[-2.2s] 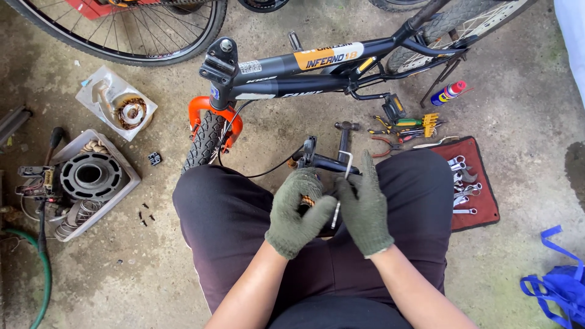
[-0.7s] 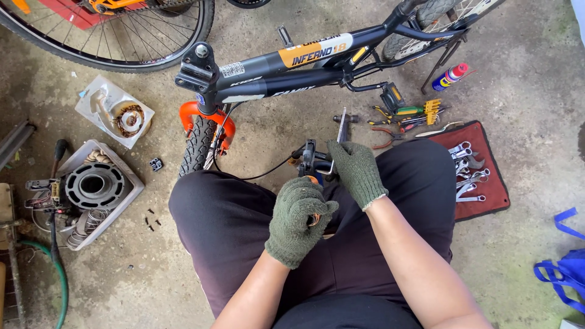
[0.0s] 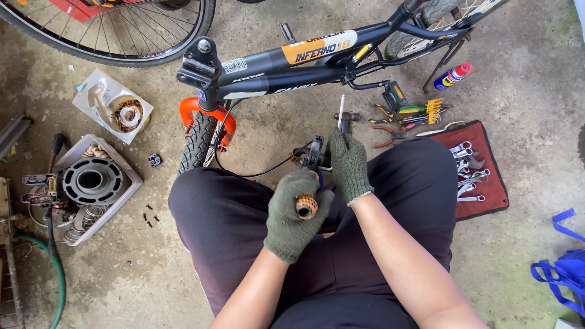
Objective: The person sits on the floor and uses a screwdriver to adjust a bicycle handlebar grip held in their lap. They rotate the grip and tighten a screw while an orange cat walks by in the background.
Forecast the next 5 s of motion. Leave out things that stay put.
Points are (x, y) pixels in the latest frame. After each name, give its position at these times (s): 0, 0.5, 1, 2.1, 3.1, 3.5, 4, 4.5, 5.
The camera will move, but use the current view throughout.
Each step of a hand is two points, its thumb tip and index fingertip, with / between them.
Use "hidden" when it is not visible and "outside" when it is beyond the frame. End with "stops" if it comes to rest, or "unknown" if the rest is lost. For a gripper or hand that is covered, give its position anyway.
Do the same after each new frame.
black bicycle handlebar with orange grip: (311, 175) (311, 176) (313, 178) (318, 176) (317, 176) (321, 175) (325, 174) stops
long silver Allen key: (340, 123) (342, 126) (340, 127) (346, 140) (343, 176) (337, 205) (335, 208) (333, 194) (337, 175)
left hand: (329, 197)/(316, 187) (309, 185)/(310, 173) (323, 186)/(314, 177) (328, 184)/(311, 158) (322, 180)/(306, 157) (320, 178)/(311, 156) (324, 191)/(314, 160) (313, 158)/(312, 131) (325, 150)/(328, 131)
right hand: (333, 133)/(327, 145) (341, 137)/(326, 144) (338, 140)/(324, 150) (332, 157)/(333, 160) (335, 177)/(335, 171) (317, 236)/(331, 203) (329, 214)/(333, 199) (325, 199)/(339, 188) (327, 198)/(336, 173)

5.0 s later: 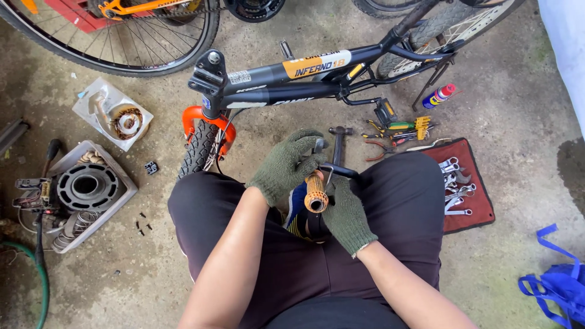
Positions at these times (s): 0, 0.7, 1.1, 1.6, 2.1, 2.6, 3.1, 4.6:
black bicycle handlebar with orange grip: (315, 175) (309, 167) (315, 167) (304, 171) (294, 175) stops
long silver Allen key: (329, 181) (326, 165) (331, 171) (339, 180) (337, 168) (335, 141) (333, 154) (325, 140)
left hand: (318, 155)/(321, 138) (306, 145)/(309, 136) (308, 148)/(308, 135) (303, 158)/(301, 142) (301, 154)/(299, 146) (303, 152)/(299, 144) (298, 136)/(301, 139) (301, 155)/(304, 144)
right hand: (320, 203)/(328, 180) (320, 182)/(327, 165) (324, 178)/(328, 161) (340, 180)/(330, 164) (326, 177)/(333, 168) (338, 149)/(328, 142) (325, 175)/(321, 162) (315, 157)/(321, 144)

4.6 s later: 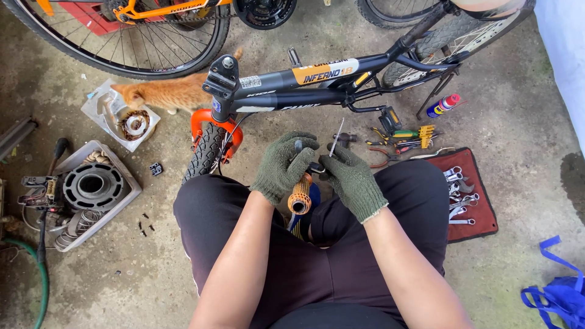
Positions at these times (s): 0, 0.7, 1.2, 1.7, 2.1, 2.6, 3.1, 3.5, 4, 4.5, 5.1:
long silver Allen key: (335, 143) (333, 147) (348, 146) (340, 138) (330, 139) (333, 137) (332, 147) (331, 131) (324, 192) (317, 202) (320, 167)
left hand: (312, 157)/(316, 146) (320, 154)/(321, 145) (313, 144)/(318, 139) (308, 143)/(316, 139) (319, 146)/(316, 138) (321, 153)/(318, 145) (320, 162)/(318, 154) (318, 154)/(318, 149) (315, 150)/(317, 141) (307, 142)/(306, 135) (310, 142)/(308, 131)
right hand: (324, 160)/(331, 147) (328, 168)/(327, 160) (325, 165)/(329, 162) (322, 169)/(323, 158) (326, 166)/(326, 158) (324, 166)/(326, 164) (319, 171)/(322, 175) (322, 170)/(327, 176) (318, 176)/(321, 163) (314, 193)/(313, 173) (312, 178)/(309, 166)

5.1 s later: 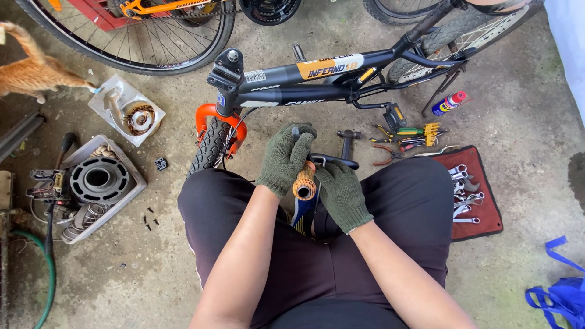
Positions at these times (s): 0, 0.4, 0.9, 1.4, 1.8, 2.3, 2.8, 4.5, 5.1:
black bicycle handlebar with orange grip: (308, 169) (309, 169) (315, 166) (312, 177) (308, 178) (305, 180) (305, 182) (307, 184) (311, 185)
long silver Allen key: (324, 164) (327, 193) (339, 190) (377, 165) (357, 150) (349, 141) (350, 148) (323, 173) (346, 128)
left hand: (314, 138)/(312, 128) (317, 139)/(314, 131) (317, 138)/(312, 129) (321, 155)/(320, 137) (314, 147)/(318, 145) (314, 150)/(320, 146) (315, 152)/(319, 146) (328, 155)/(318, 153) (326, 147)/(320, 153)
right hand: (315, 176)/(313, 164) (324, 178)/(315, 166) (326, 164)/(324, 154) (342, 154)/(341, 158) (352, 150)/(342, 156) (345, 147)/(339, 159) (334, 156)/(330, 167) (321, 177)/(319, 161) (334, 149)/(328, 156)

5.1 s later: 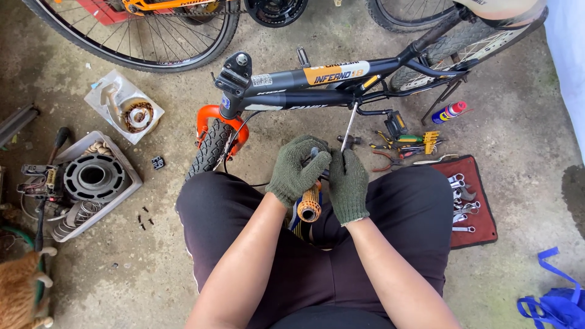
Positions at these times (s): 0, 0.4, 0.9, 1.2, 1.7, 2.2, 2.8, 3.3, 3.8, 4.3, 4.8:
black bicycle handlebar with orange grip: (313, 187) (315, 186) (311, 178) (308, 176) (315, 175) (321, 178) (316, 176) (313, 179) (315, 181) (310, 180) (308, 179)
long silver Allen key: (348, 131) (353, 146) (327, 206) (325, 201) (336, 200) (343, 208) (340, 172) (331, 164) (343, 202) (325, 220) (334, 173)
left hand: (329, 149)/(322, 155) (331, 149)/(328, 147) (324, 144)/(315, 143) (319, 144)/(312, 143) (322, 141)/(315, 146) (327, 144)/(323, 146) (324, 145)/(315, 151) (326, 146)/(314, 157) (326, 143)/(319, 151) (319, 142)/(313, 151) (313, 138)/(313, 152)
right hand: (336, 151)/(330, 158) (329, 163)/(331, 157) (317, 190)/(320, 182) (317, 193)/(318, 180) (326, 183)/(324, 172) (334, 177)/(332, 169) (337, 172)/(336, 166) (333, 172)/(333, 160) (342, 165)/(339, 155) (325, 172)/(321, 167) (366, 154)/(362, 147)

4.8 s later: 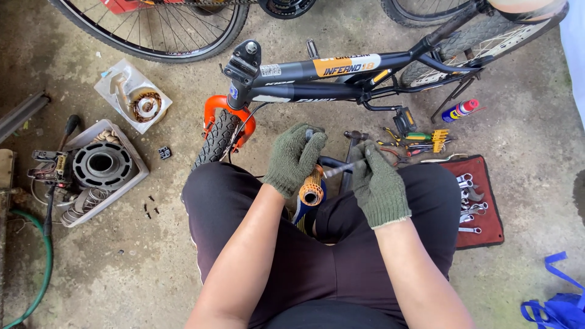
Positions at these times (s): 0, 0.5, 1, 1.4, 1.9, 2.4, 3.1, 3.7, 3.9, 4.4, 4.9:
black bicycle handlebar with orange grip: (315, 174) (317, 174) (318, 178) (319, 178) (319, 180) (318, 182) (319, 184) (321, 186) (320, 183) (319, 176) (316, 173)
long silver Allen key: (340, 169) (306, 172) (351, 128) (355, 135) (340, 141) (341, 141) (323, 133) (340, 142) (344, 125) (334, 198) (331, 206)
left hand: (322, 132)/(320, 147) (329, 137)/(322, 136) (329, 138)/(326, 144) (330, 147)/(326, 142) (335, 144)/(323, 151) (333, 147)/(322, 154) (335, 159)/(322, 156) (335, 149)/(327, 156) (331, 146)/(325, 152) (330, 144)/(324, 138) (331, 147)/(320, 136)
right hand: (373, 151)/(369, 144) (328, 173)/(327, 158) (331, 166)/(328, 170) (340, 170)/(340, 161) (344, 167)/(331, 161) (344, 162)/(333, 165) (334, 157)/(341, 178) (340, 163)/(337, 175) (340, 161)/(338, 166) (328, 173)/(333, 157) (333, 171)/(333, 161)

